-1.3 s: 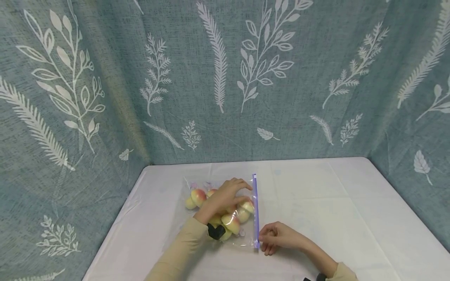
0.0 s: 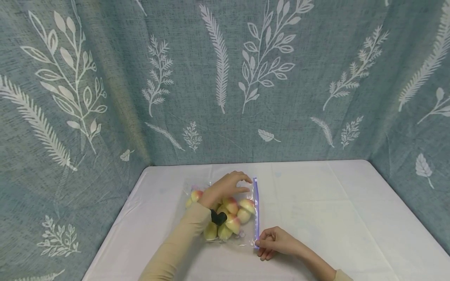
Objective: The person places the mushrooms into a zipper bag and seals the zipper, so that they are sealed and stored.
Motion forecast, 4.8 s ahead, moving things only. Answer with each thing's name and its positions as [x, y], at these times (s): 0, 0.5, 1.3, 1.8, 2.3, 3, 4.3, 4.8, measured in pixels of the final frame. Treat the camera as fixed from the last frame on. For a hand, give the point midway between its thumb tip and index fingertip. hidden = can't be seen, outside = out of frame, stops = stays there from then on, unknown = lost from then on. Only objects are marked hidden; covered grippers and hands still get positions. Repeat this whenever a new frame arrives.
left hand: [241, 185] [241, 183] [243, 178] [245, 176] [244, 176] [246, 177] [242, 171] [242, 171]

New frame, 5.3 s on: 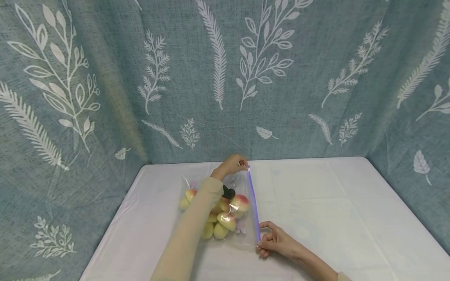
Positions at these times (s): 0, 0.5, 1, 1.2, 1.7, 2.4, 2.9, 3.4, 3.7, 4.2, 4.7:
right hand: [248, 233] [248, 232] [249, 226] [249, 222] [250, 213] [250, 199] [251, 192] [250, 181] [250, 178] [248, 174] [247, 173]

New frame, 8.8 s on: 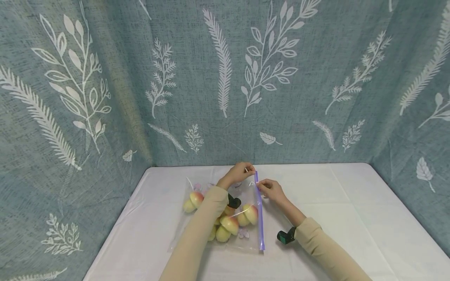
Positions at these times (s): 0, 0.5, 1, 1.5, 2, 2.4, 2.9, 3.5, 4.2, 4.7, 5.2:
right hand: [248, 183] [248, 185] [248, 187] [249, 190] [249, 192] [249, 194] [249, 196] [249, 199] [248, 201] stops

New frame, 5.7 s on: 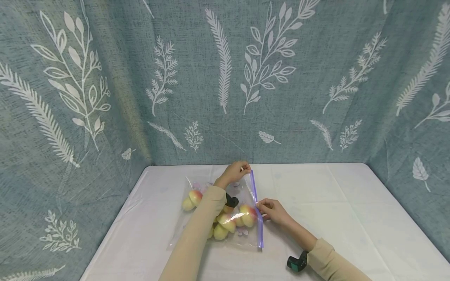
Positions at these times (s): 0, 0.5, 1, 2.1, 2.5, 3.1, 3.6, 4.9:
right hand: [247, 204] [247, 206] [247, 207] [247, 211] [247, 212] [248, 216] [248, 217] [249, 222]

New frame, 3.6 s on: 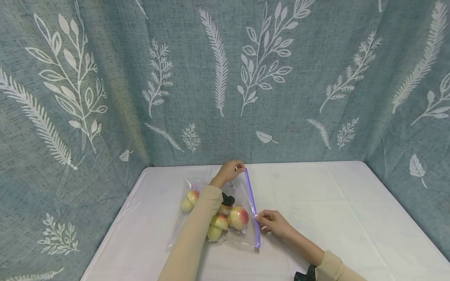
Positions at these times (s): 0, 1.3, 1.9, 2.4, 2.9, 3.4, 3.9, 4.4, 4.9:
right hand: [246, 217] [247, 222] [248, 223] [249, 225] [250, 228] [251, 230] [251, 233] stops

